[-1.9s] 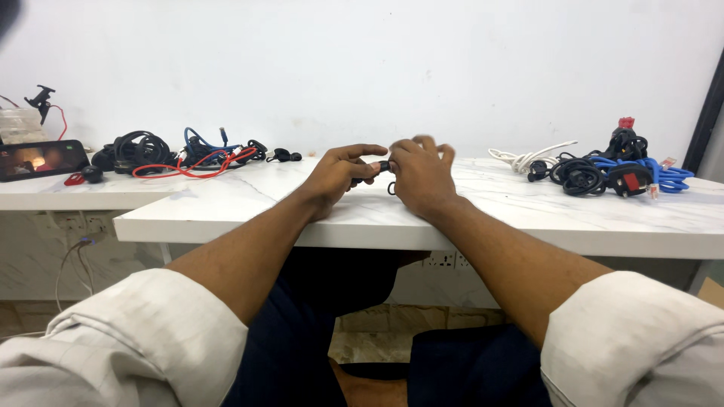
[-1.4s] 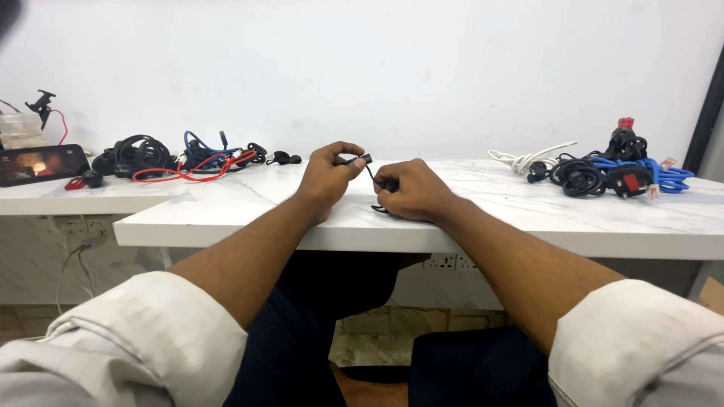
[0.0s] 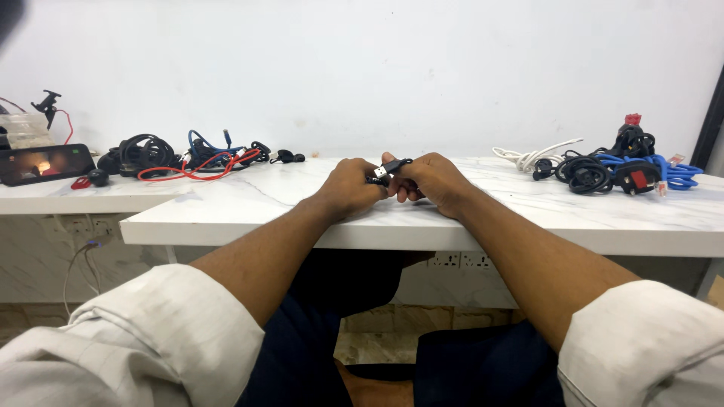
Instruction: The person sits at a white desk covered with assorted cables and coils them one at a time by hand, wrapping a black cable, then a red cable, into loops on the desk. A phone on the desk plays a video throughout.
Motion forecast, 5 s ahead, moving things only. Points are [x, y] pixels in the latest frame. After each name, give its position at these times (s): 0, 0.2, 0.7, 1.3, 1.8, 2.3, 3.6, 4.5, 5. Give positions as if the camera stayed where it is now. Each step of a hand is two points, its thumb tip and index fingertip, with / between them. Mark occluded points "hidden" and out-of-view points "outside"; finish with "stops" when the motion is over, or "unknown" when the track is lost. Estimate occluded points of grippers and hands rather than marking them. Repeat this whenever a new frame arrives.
black USB cable: [381, 175] [384, 178] [392, 178] [386, 176] [366, 169] [368, 175] [361, 167] [353, 173] [364, 177]
left hand: [381, 191]/[384, 190] [388, 194]/[382, 191] [386, 190]/[387, 186] [384, 175]/[387, 183] [366, 162]/[379, 160] [373, 180]/[368, 167] [366, 154]/[366, 159] [348, 148]/[353, 154] [362, 168]/[353, 158]
right hand: [392, 167]/[393, 188] [385, 161]/[392, 191] [400, 147]/[390, 167] [395, 170]/[398, 177] [381, 183]/[394, 189] [377, 190]/[382, 190] [390, 185]/[392, 182] [363, 186]/[366, 180] [378, 183]/[377, 178]

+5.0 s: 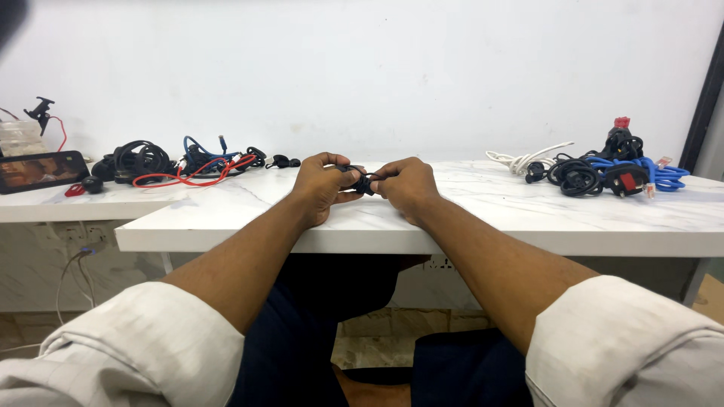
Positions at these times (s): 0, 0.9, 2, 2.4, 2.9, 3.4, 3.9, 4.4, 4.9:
left hand: [357, 173]/[348, 163] [352, 172]/[342, 169] [351, 171]/[346, 165] [353, 175]/[357, 166] [360, 177]/[366, 161] [368, 188]/[373, 165] [364, 192]/[369, 161] [359, 177]/[363, 170] [365, 181]/[368, 171]
right hand: [373, 188]/[372, 182] [374, 176]/[376, 172] [368, 168]/[369, 171] [372, 178]/[365, 165] [377, 178]/[368, 170] [382, 177]/[379, 171] [378, 178]/[377, 168] [367, 171]/[374, 171] [366, 164]/[380, 161]

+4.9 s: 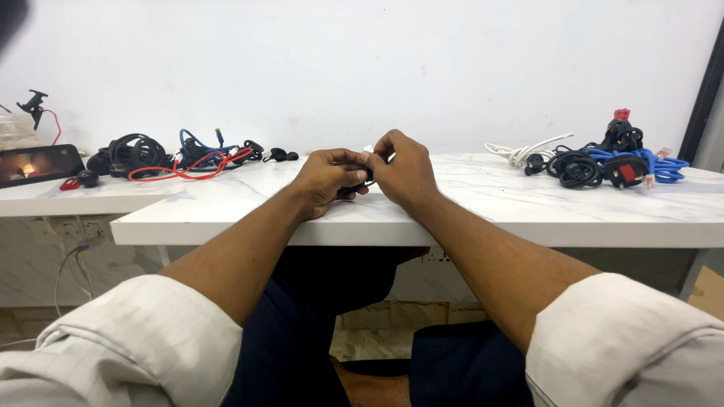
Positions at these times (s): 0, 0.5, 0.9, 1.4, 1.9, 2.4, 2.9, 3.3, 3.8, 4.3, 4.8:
black USB cable: [360, 179] [364, 173] [362, 167] [362, 169] [365, 163] [353, 180] [367, 183] [465, 152] [524, 136] [552, 151] [552, 151]
left hand: [365, 175]/[368, 165] [381, 185]/[376, 172] [373, 179]/[368, 168] [369, 178]/[360, 163] [365, 158]/[361, 161] [361, 165]/[369, 172] [371, 175]/[354, 164] [397, 178]/[383, 169] [414, 184]/[409, 175] [395, 187]/[394, 184] [277, 179]/[267, 153]
right hand: [365, 158]/[380, 155] [374, 144]/[382, 146] [377, 143]/[378, 152] [373, 148]/[367, 159] [379, 165]/[372, 165] [374, 176]/[368, 160] [379, 179]/[375, 176] [470, 150]/[472, 158] [539, 146]/[561, 150] [474, 143]/[479, 145] [330, 157]/[340, 145]

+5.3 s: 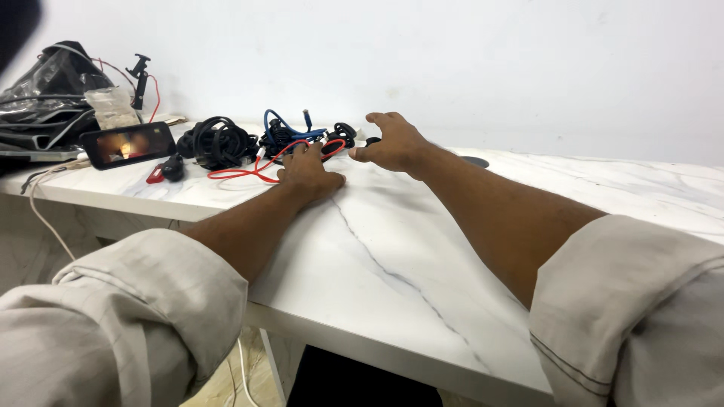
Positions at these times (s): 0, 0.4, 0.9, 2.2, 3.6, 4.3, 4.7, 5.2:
red cable: [266, 167] [286, 152] [300, 168] [470, 168] [476, 189] [474, 164] [479, 140] [483, 145]
left hand: [343, 183]/[318, 145] [325, 184]/[322, 177] [344, 183]/[334, 172] [443, 191]/[439, 166] [452, 165]/[474, 152] [461, 161]/[459, 140] [467, 158]/[472, 121] [462, 169]/[489, 121]
right hand: [352, 157]/[371, 121] [339, 185]/[347, 156] [352, 188]/[363, 184] [507, 164]/[519, 175] [483, 160]/[487, 173] [493, 154]/[495, 164] [483, 152]/[488, 169] [480, 152]/[472, 163]

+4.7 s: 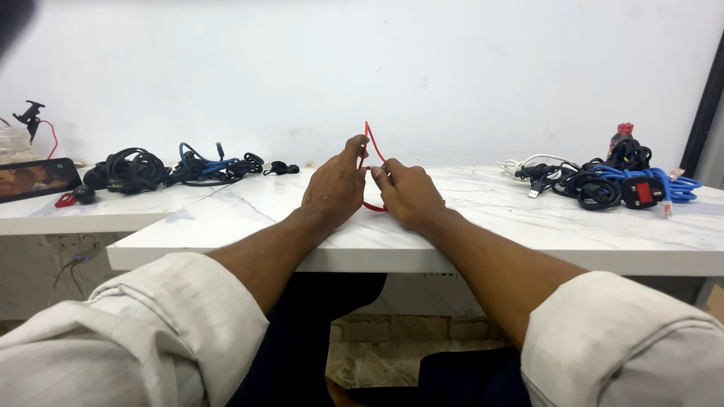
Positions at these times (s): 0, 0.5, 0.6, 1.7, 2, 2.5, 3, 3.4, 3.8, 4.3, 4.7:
red cable: [371, 158] [375, 162] [374, 160] [384, 154] [358, 156] [372, 183] [388, 178] [387, 200] [368, 190] [399, 165] [356, 180]
left hand: [365, 174]/[365, 144] [362, 183]/[377, 143] [359, 184]/[373, 140] [387, 204]/[371, 206] [363, 166]/[355, 173] [368, 173]/[360, 177] [316, 155]/[313, 162] [278, 186]/[266, 185] [354, 182]/[359, 166] [279, 177]/[270, 172] [340, 166]/[342, 183]
right hand: [376, 168]/[383, 182] [374, 169]/[371, 179] [370, 176]/[369, 177] [401, 176]/[393, 163] [375, 190]/[378, 191] [385, 190]/[384, 183] [433, 184]/[429, 175] [468, 188]/[470, 185] [356, 183]/[365, 165] [441, 181]/[464, 172] [376, 187]/[383, 153]

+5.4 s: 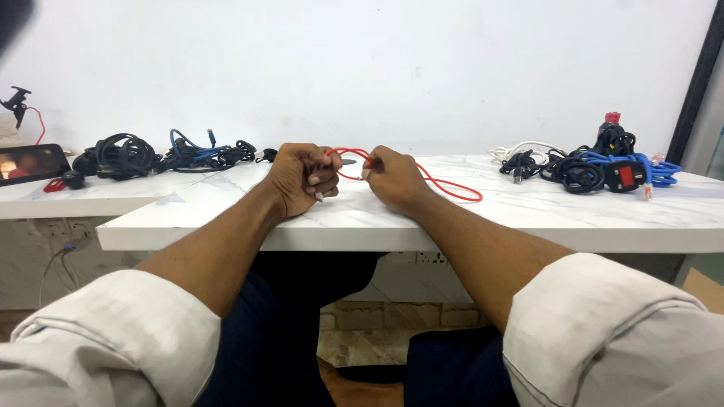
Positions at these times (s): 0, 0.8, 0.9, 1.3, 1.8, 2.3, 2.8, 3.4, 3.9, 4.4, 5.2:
red cable: [360, 157] [416, 168] [420, 165] [358, 165] [323, 167] [340, 161] [356, 165] [319, 136] [315, 184] [348, 152] [331, 156]
left hand: [328, 161]/[334, 168] [316, 139]/[323, 140] [333, 145]/[340, 151] [340, 150]/[343, 167] [270, 140]/[290, 134] [318, 145]/[317, 139] [343, 149]/[346, 171] [282, 120]/[291, 130] [287, 145]/[293, 147] [341, 145]/[340, 170] [306, 123]/[311, 141]
right hand: [365, 176]/[368, 169] [334, 182]/[333, 179] [341, 169]/[350, 168] [366, 148]/[378, 160] [350, 191]/[342, 183] [342, 181]/[342, 181] [362, 146]/[375, 152] [357, 158]/[369, 152] [332, 195]/[336, 193] [355, 151]/[367, 157] [363, 147]/[369, 165]

